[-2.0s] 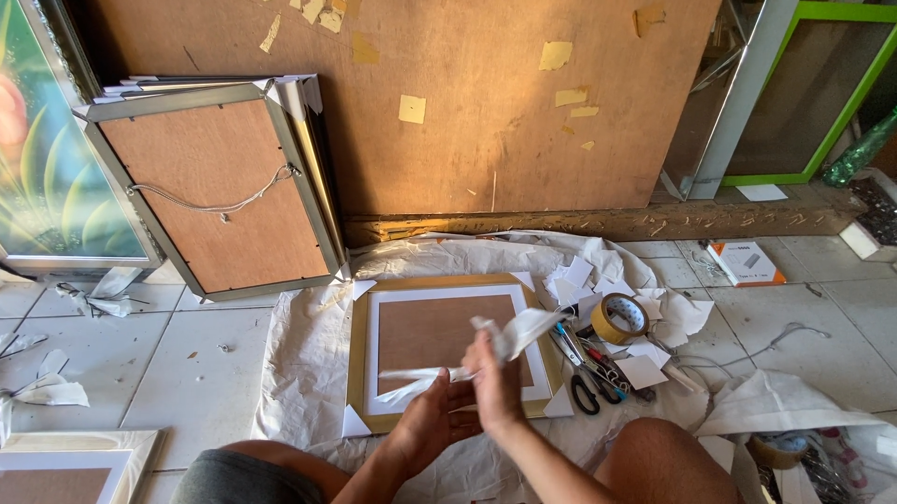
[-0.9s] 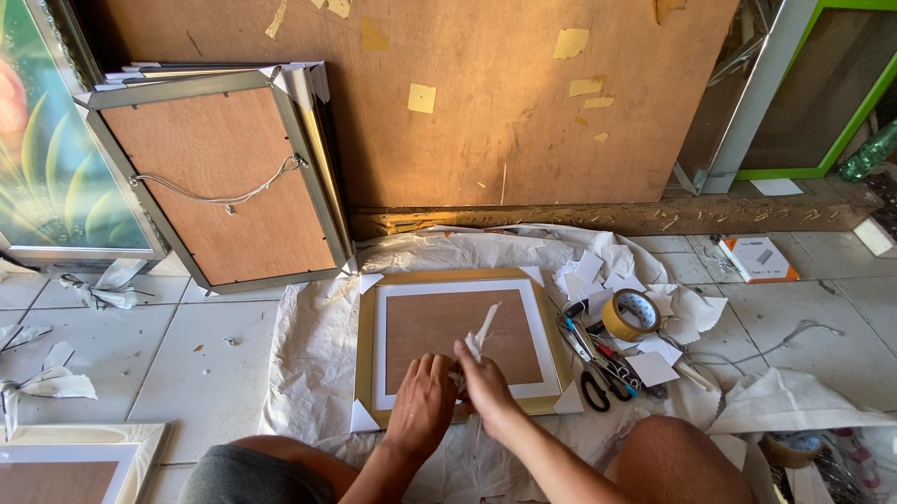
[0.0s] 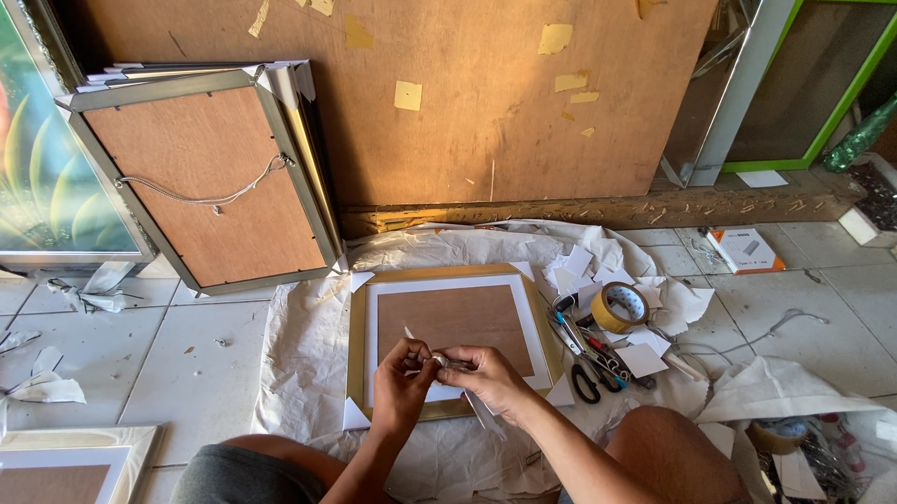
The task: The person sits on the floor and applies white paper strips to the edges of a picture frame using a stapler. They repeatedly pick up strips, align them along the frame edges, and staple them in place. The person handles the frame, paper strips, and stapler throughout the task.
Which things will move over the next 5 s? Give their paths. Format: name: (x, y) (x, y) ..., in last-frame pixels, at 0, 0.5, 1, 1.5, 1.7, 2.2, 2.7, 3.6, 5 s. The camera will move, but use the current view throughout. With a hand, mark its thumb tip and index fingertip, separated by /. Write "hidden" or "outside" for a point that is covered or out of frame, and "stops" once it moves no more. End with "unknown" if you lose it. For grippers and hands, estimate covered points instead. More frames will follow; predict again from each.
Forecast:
crumpled plastic wrap strip: (446, 364) (438, 352) (462, 367) (453, 361) (423, 317) hidden hidden outside outside
gold picture frame with white mat: (451, 340) (451, 340) (451, 340) (451, 340) (451, 340) (451, 340) (449, 342) (219, 223) (191, 196)
gold picture frame with white mat: (63, 473) (63, 473) (63, 473) (63, 473) (63, 473) (63, 473) (63, 473) (63, 473) outside
left hand: (436, 362)/(430, 363) (433, 359)/(429, 357) (445, 366)/(439, 364) (437, 362)/(435, 356) (346, 344)/(369, 332) (339, 356)/(340, 351) (354, 363)/(341, 361) (234, 276)/(202, 255) outside
right hand: (436, 375)/(428, 358) (448, 352)/(452, 347) (456, 364)/(446, 349) (446, 380)/(446, 332) (417, 343)/(423, 329) (293, 405)/(313, 313) (534, 331)/(552, 322) (216, 174)/(190, 147) (107, 465)/(143, 428)

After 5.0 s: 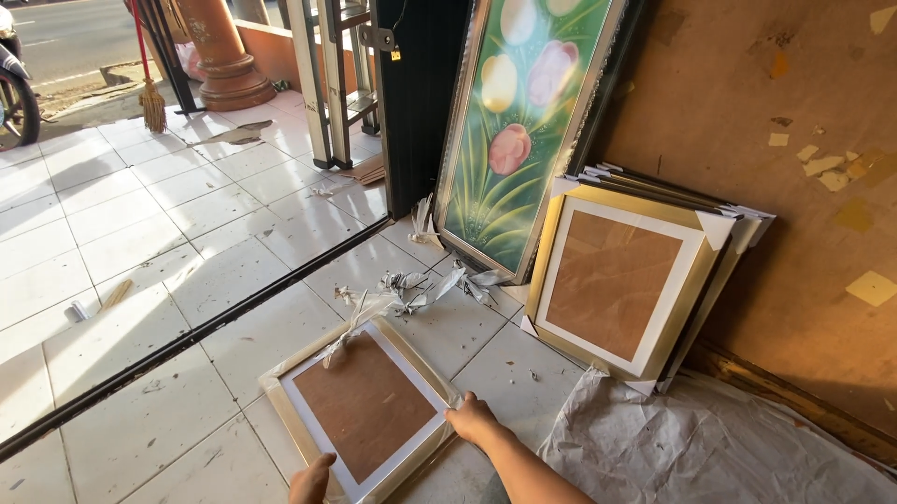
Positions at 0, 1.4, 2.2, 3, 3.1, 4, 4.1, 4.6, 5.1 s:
gold picture frame with white mat: (364, 403) (869, 419) outside outside outside outside outside outside outside
left hand: (333, 455)/(323, 473) (658, 356)/(644, 385) outside outside outside outside outside outside outside
right hand: (446, 409)/(465, 398) outside outside outside outside outside outside outside outside

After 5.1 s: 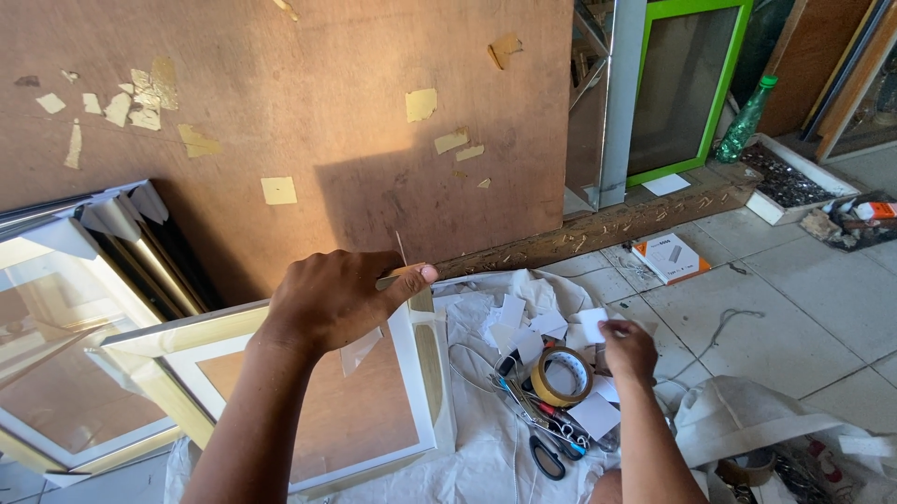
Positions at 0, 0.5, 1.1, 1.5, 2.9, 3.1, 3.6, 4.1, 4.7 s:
gold picture frame with white mat: (320, 406) (318, 421) (320, 450) (319, 446) (309, 433) (307, 442) (302, 456) outside outside
white paper piece: (593, 325) (497, 262) (420, 308) (419, 308) (411, 292) (412, 296) (415, 314) (438, 411) outside
blue and metal stapler: (510, 391) (510, 391) (510, 391) (510, 391) (510, 391) (510, 391) (525, 327) (524, 448) outside
left hand: (431, 259)/(398, 288) (412, 337)/(392, 295) (416, 335)/(402, 307) (410, 322)/(400, 308) (409, 299)/(405, 285) (408, 303)/(406, 289) (411, 322)/(409, 303) (431, 426)/(428, 394) outside
right hand: (601, 324)/(605, 326) (504, 272)/(516, 247) (428, 325)/(458, 287) (435, 336)/(444, 332) (489, 357)/(498, 350) (518, 389)/(516, 379) (519, 326)/(519, 304) (492, 374)/(472, 353) outside

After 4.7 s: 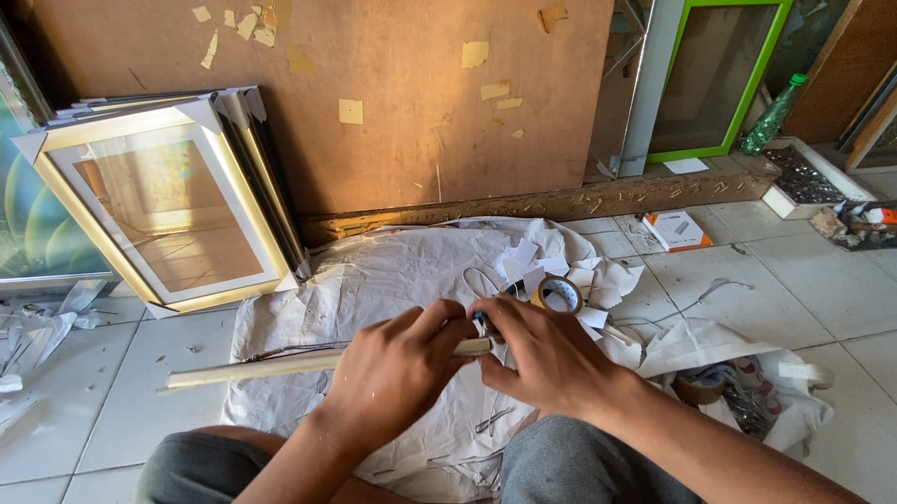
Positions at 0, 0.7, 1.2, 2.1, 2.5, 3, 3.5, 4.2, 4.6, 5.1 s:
gold picture frame with white mat: (329, 364) (328, 395) (321, 393) (349, 262) (353, 262) (357, 265) (354, 264) (337, 281) (317, 311) (289, 373)
white paper piece: (474, 346) (473, 415) (463, 420) (446, 218) (445, 211) (446, 216) (445, 214) (446, 238) (442, 286) (435, 387)
blue and metal stapler: (481, 322) (473, 390) (465, 394) (512, 215) (494, 216) (487, 224) (473, 211) (510, 252) (455, 257) (428, 366)
left hand: (472, 352)/(469, 329) (454, 410)/(468, 386) (448, 416)/(450, 397) (440, 215)/(431, 213) (441, 212)/(434, 205) (444, 207)/(443, 199) (445, 210)/(441, 197) (435, 230)/(430, 223) (432, 286)/(426, 262) (414, 397)/(414, 365)
right hand: (486, 356)/(472, 312) (478, 428)/(469, 369) (480, 428)/(466, 383) (460, 210)/(457, 203) (459, 209)/(456, 199) (452, 195)/(468, 189) (448, 204)/(451, 194) (487, 208)/(477, 217) (463, 284)/(442, 250) (432, 401)/(410, 346)

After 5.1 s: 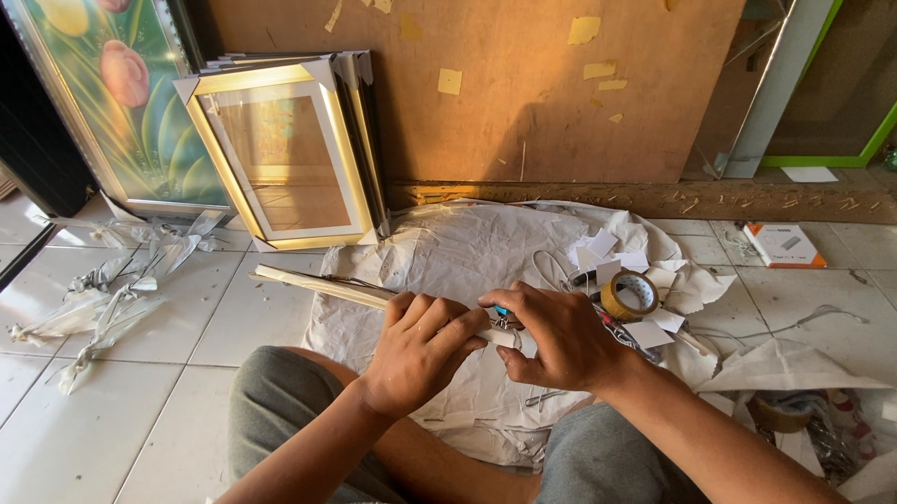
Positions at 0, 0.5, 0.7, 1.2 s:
gold picture frame with white mat: (378, 300) (384, 327) (386, 328) (436, 253)
white paper piece: (505, 337) (489, 383) (488, 385) (509, 236)
blue and metal stapler: (502, 316) (490, 365) (490, 369) (552, 236)
left hand: (484, 342)/(487, 315) (474, 385)/(472, 363) (474, 387)/(473, 363) (463, 228)/(457, 203)
right hand: (499, 351)/(485, 298) (488, 390)/(482, 350) (490, 397)/(481, 355) (523, 231)/(524, 221)

